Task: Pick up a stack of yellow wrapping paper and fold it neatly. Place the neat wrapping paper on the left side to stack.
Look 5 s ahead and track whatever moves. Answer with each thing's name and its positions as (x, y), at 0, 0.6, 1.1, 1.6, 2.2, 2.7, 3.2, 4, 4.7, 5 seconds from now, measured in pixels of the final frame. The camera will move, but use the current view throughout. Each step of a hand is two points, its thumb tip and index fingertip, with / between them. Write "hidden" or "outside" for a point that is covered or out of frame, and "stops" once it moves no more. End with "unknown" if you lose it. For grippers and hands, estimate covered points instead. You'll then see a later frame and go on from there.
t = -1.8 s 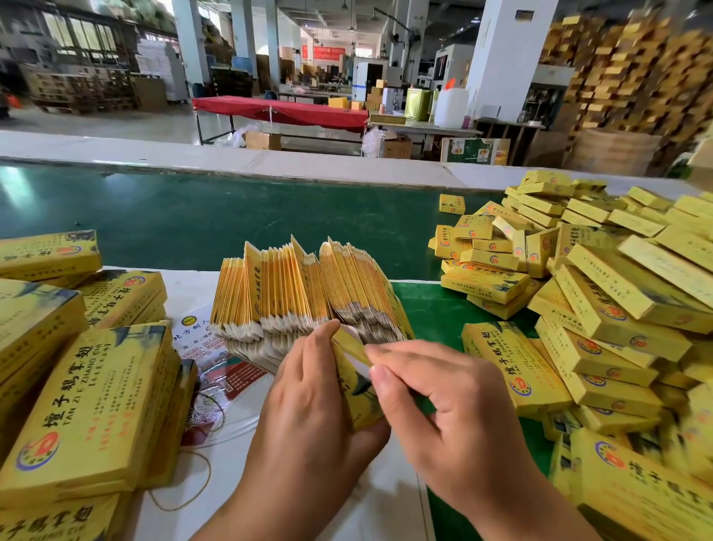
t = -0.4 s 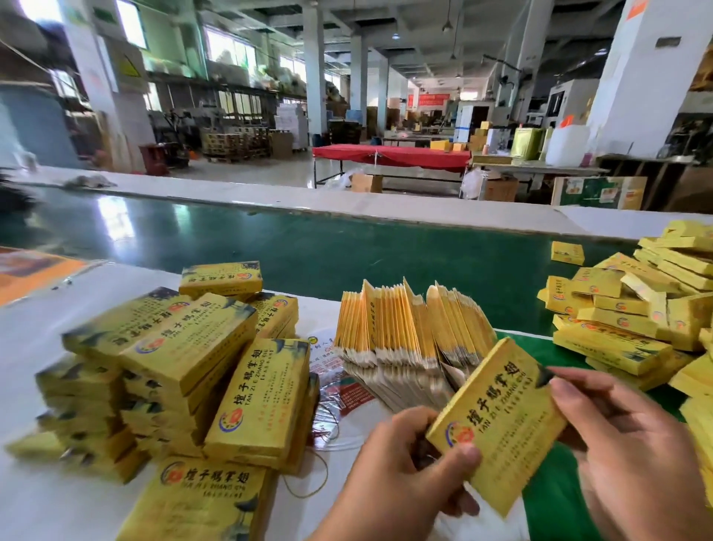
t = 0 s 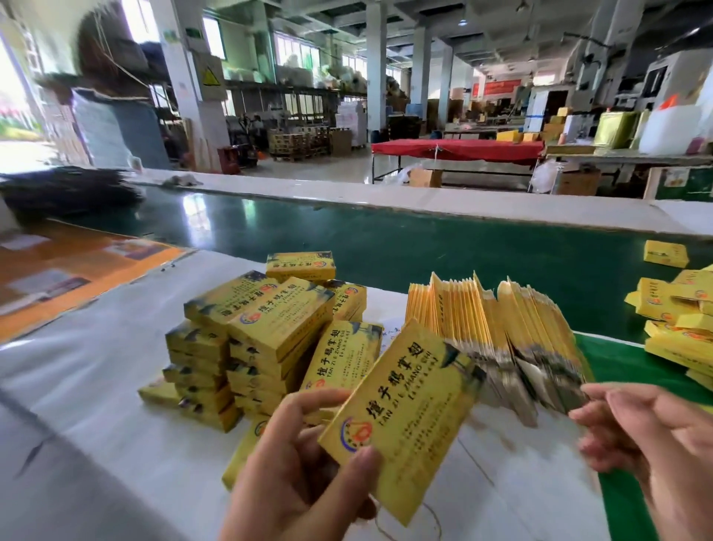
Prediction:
yellow printed paper box: (403, 418) (332, 356) (338, 359) stops
yellow printed paper box: hidden hidden hidden hidden (591, 369) (621, 365) (536, 335) (583, 425) (553, 438) (550, 444)
left hand: (379, 467)/(356, 410) (310, 369)/(282, 380) (309, 371)/(285, 401) (548, 453)/(511, 445) (566, 412)/(555, 405) (554, 399)/(550, 405) (503, 331)/(568, 354) (629, 496)/(621, 410) (562, 397)/(587, 394) (563, 396)/(596, 402)
right hand: (627, 397)/(584, 389) (550, 438)/(530, 433) (529, 450)/(514, 457) (618, 404)/(622, 387) (613, 400)/(628, 433) (663, 397)/(683, 439) (615, 398)/(612, 368) (633, 395)/(631, 344) (584, 401)/(592, 342) (570, 416)/(584, 395)

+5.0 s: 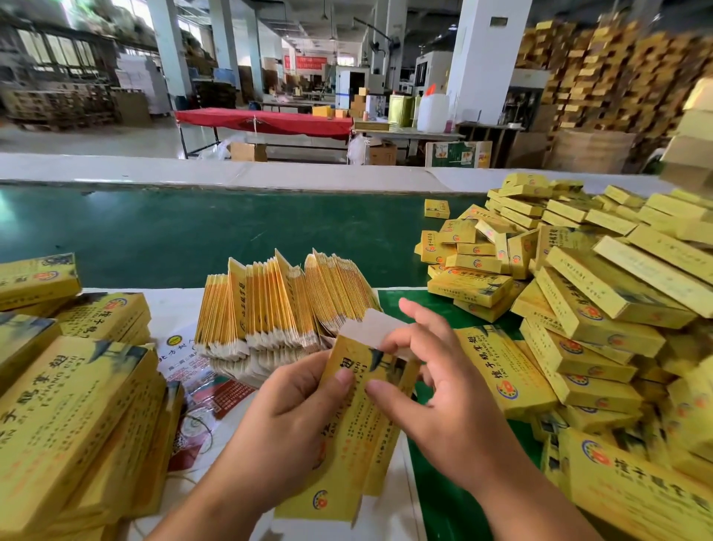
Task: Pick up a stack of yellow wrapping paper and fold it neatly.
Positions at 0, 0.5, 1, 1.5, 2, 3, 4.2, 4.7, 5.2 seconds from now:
yellow printed paper box: (348, 424) (343, 442) (348, 431) (354, 419) (363, 418) (369, 437) (356, 447) (355, 450) (351, 456)
left hand: (352, 369)/(381, 365) (361, 448)/(399, 410) (382, 431)/(404, 402) (382, 416)/(381, 384) (333, 348)/(367, 380) (373, 381)/(347, 313) (362, 393)/(341, 343) (343, 346)/(339, 371) (355, 373)/(351, 367)
right hand: (364, 385)/(372, 360) (372, 389)/(383, 407) (374, 385)/(383, 390) (370, 366)/(366, 374) (393, 349)/(381, 384) (403, 347)/(407, 390) (368, 376)/(363, 336) (370, 376)/(361, 357) (369, 373)/(372, 381)

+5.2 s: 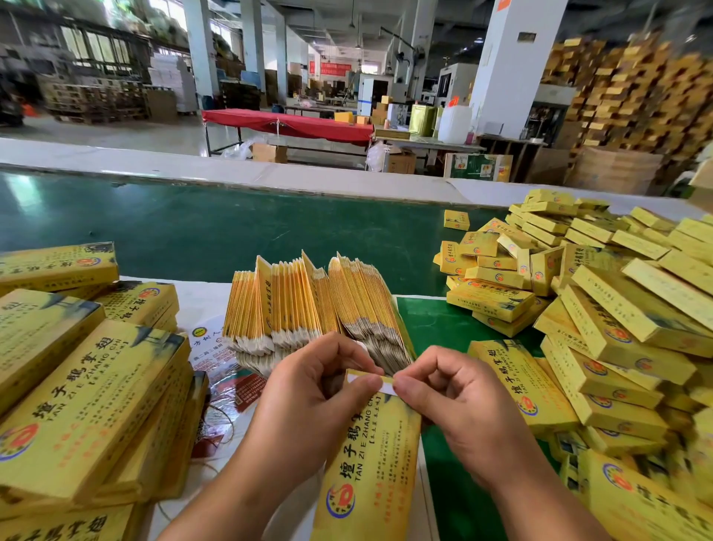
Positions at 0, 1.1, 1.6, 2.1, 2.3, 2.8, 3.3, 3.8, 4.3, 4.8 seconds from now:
yellow printed paper box: (373, 460) (382, 403) (360, 396) (396, 407) (423, 405) (383, 402) (389, 398) (383, 407) (386, 409) (383, 415)
left hand: (380, 378)/(377, 371) (418, 442)/(382, 373) (390, 414)/(363, 354) (435, 458)/(422, 337) (419, 450)/(416, 348) (382, 396)/(376, 376) (370, 391)/(361, 348) (381, 385)/(365, 382) (378, 378)/(369, 328) (370, 379)/(375, 370)
right hand: (395, 379)/(395, 387) (392, 370)/(400, 392) (373, 391)/(367, 364) (446, 346)/(435, 349) (428, 361)/(425, 365) (406, 381)/(413, 348) (408, 373)/(434, 350) (396, 379)/(403, 370) (405, 376)/(434, 322) (405, 382)/(403, 368)

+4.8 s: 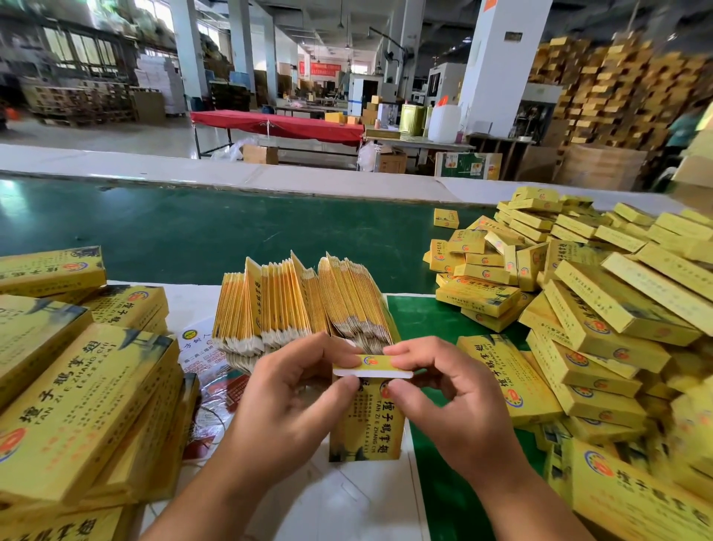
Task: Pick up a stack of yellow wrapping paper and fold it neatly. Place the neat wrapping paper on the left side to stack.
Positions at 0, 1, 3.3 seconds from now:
yellow printed paper box: (370, 411) (372, 384) hidden
left hand: (356, 375)/(361, 367) (394, 429)/(368, 357) unknown
right hand: (391, 378)/(389, 365) (397, 352)/(409, 374) unknown

